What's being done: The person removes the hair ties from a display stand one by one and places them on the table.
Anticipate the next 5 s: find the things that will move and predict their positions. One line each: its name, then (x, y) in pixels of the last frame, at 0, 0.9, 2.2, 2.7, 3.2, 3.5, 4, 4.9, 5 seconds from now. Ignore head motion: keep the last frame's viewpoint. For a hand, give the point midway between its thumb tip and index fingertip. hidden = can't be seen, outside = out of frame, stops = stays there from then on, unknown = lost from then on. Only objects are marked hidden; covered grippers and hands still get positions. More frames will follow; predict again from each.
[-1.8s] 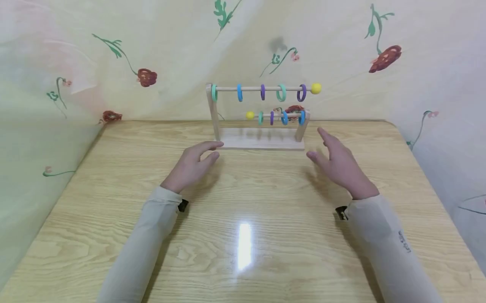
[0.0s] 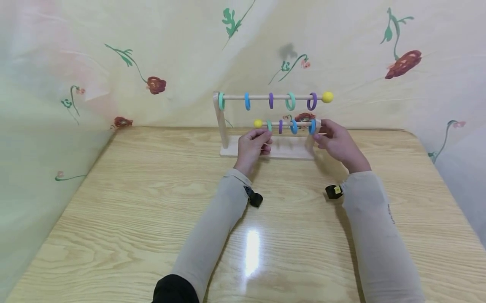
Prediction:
mint green hair tie: (270, 126) (244, 123) (231, 158) (230, 162) stops
left hand: (279, 131) (253, 126) (235, 155) (233, 160) (233, 159) (233, 157) (262, 143) (291, 131) (289, 131)

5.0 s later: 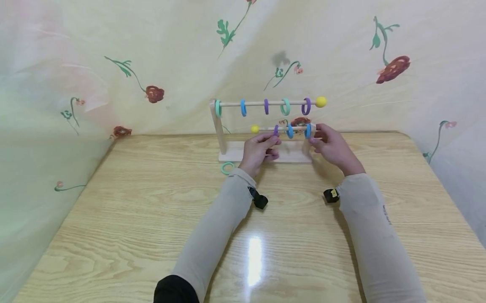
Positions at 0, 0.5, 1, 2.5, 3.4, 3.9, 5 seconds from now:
purple hair tie: (276, 131) (262, 131) (245, 130) (246, 164) (240, 168) stops
left hand: (285, 136) (274, 135) (257, 133) (249, 161) (242, 161) (233, 157) (240, 170)

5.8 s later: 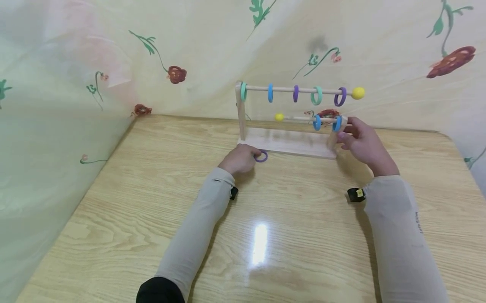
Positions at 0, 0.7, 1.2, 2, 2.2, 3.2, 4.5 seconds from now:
blue hair tie: (317, 123) (317, 123) (317, 123) (317, 123) (317, 124) (301, 121) (286, 121)
left hand: (263, 157) (259, 153) (268, 131) (331, 131) (332, 131) (313, 129) (290, 126)

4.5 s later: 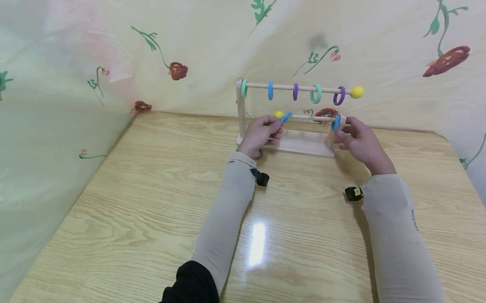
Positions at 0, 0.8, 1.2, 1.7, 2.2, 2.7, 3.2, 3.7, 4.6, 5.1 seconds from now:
blue hair tie: (286, 119) (270, 120) (275, 139) (281, 155) (274, 158) stops
left hand: (290, 123) (275, 126) (281, 143) (286, 156) (282, 158) (278, 153) (275, 148) (279, 151) (287, 144) (328, 130)

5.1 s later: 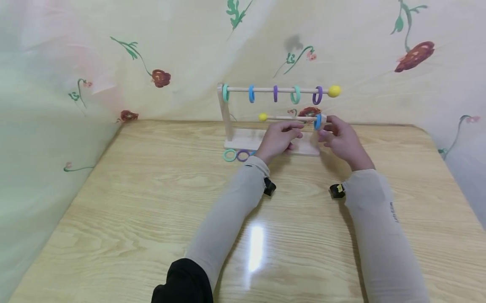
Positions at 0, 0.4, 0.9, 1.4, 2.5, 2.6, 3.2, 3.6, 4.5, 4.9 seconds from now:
blue hair tie: (317, 121) (317, 121) (303, 121) (296, 122) (294, 120) (292, 119) (276, 116) (268, 116) (249, 118) (257, 126)
left hand: (310, 128) (325, 130) (325, 142) (311, 140) (311, 125) (309, 125) (289, 121) (278, 120) (262, 122) (268, 132)

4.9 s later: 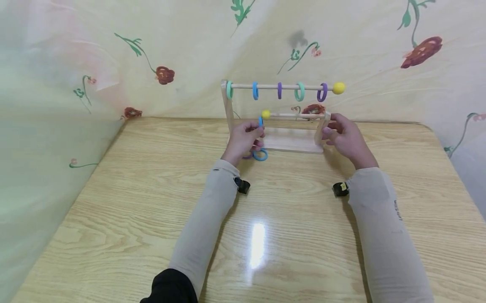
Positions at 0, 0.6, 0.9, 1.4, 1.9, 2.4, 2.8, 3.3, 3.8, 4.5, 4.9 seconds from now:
blue hair tie: (260, 123) (283, 151) (285, 159) (283, 160) (282, 155) (279, 156) (276, 155) stops
left hand: (271, 129) (287, 154) (291, 161) (290, 159) (309, 168) (308, 168) (305, 167) (304, 174) (303, 170) (255, 117) (222, 107)

